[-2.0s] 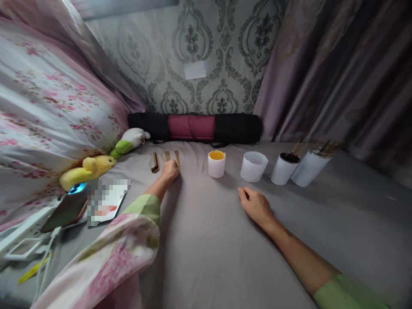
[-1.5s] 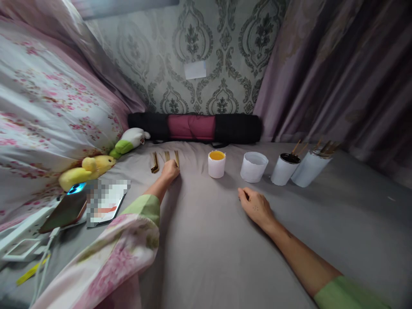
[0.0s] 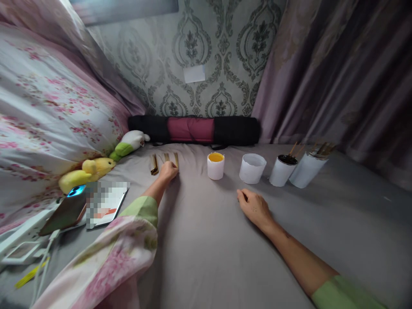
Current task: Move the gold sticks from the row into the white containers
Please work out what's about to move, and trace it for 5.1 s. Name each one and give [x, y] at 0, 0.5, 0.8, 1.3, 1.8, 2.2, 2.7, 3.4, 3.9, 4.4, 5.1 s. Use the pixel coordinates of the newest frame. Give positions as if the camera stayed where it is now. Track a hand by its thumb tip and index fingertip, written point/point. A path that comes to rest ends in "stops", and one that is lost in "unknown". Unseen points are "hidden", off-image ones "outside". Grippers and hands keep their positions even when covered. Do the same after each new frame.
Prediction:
gold stick with bent end: hidden [177, 161] [177, 161] [179, 161] [182, 163] [184, 164] [190, 167] [195, 169] [197, 169] [204, 163] [224, 164]
left hand: [177, 170]/[178, 170] [177, 167]/[178, 167] [179, 164]/[178, 165] [181, 165]/[181, 164] [185, 167]/[185, 166] [190, 170]/[190, 168] [197, 173]/[198, 172] [206, 179]/[206, 178] [208, 184]/[208, 180] [212, 188]/[215, 183] [215, 192]/[221, 187]
right hand: [239, 192]/[241, 202] [239, 192]/[241, 201] [239, 192]/[241, 201] [239, 192]/[241, 201] [240, 192]/[241, 201] [239, 192]/[241, 201] [240, 192]/[240, 201] [244, 189]/[239, 194] [246, 186]/[241, 188] stops

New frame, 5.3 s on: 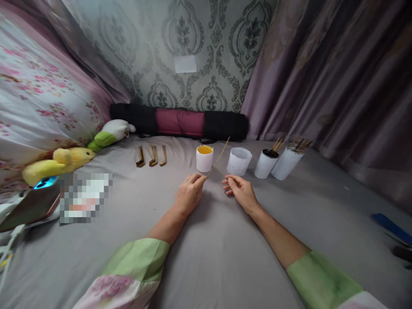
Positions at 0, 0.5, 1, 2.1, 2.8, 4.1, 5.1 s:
gold stick with bent end: [219, 159] [230, 167] [232, 172] [233, 175] [228, 179] [237, 180] [235, 183]
left hand: [204, 184]/[211, 178] [206, 188]/[214, 182] [209, 189]/[213, 184] [210, 189]/[216, 186] [208, 179]/[210, 180] [220, 198]/[228, 191] [220, 199]/[224, 193]
right hand: [229, 178]/[225, 177] [224, 182]/[222, 175] [226, 180]/[223, 175] [227, 179]/[224, 177] [228, 178]/[226, 176] [233, 180]/[231, 178] [255, 166]/[250, 166]

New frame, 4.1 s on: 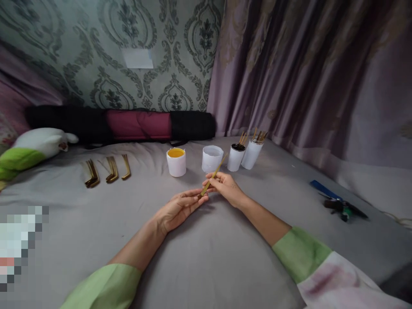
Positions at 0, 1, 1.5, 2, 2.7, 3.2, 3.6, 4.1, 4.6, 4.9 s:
gold stick with bent end: [213, 178] [212, 181] [215, 179] [215, 178] [220, 177] [239, 164] [251, 148] [260, 133] [256, 134] [251, 137]
right hand: [209, 179]/[207, 177] [227, 161]/[223, 161] [229, 159]/[229, 158] [230, 158]/[231, 158] [235, 156]/[237, 156] [254, 145]/[256, 145] [271, 129]/[271, 128] [283, 114]/[281, 113] [273, 113]/[270, 113] [263, 120]/[261, 120]

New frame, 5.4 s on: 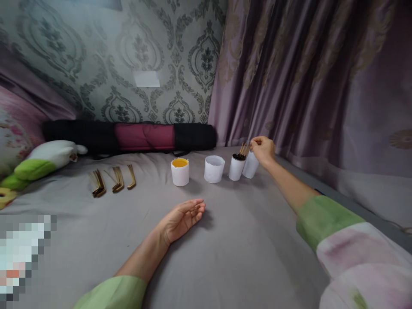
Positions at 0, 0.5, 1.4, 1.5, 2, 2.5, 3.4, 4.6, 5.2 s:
right hand: [253, 142]/[251, 141] [249, 145]/[247, 146] [242, 143]/[240, 143] stops

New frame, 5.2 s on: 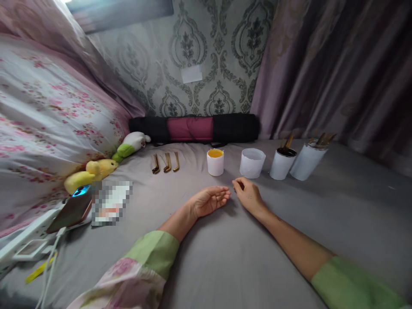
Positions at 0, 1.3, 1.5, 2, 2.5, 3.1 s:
left hand: [225, 190]/[228, 189] [179, 166]/[180, 165] stops

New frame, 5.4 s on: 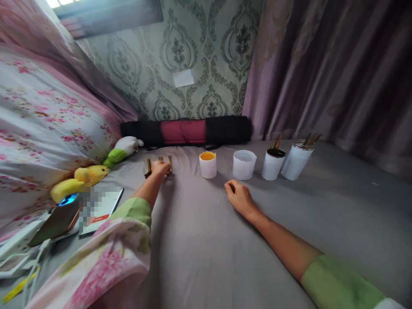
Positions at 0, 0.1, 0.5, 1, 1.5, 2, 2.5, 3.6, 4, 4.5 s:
gold stick with bent end: hidden [171, 163] [174, 163] [177, 164] [183, 167] [185, 167] [195, 163] [226, 168] [229, 177] [231, 178]
right hand: [227, 185]/[225, 187] [227, 185]/[225, 187] [227, 185]/[225, 187] [227, 185]/[225, 188] [227, 185]/[225, 188] [227, 184]/[225, 187] [227, 182]/[225, 186] [225, 184]/[223, 178] stops

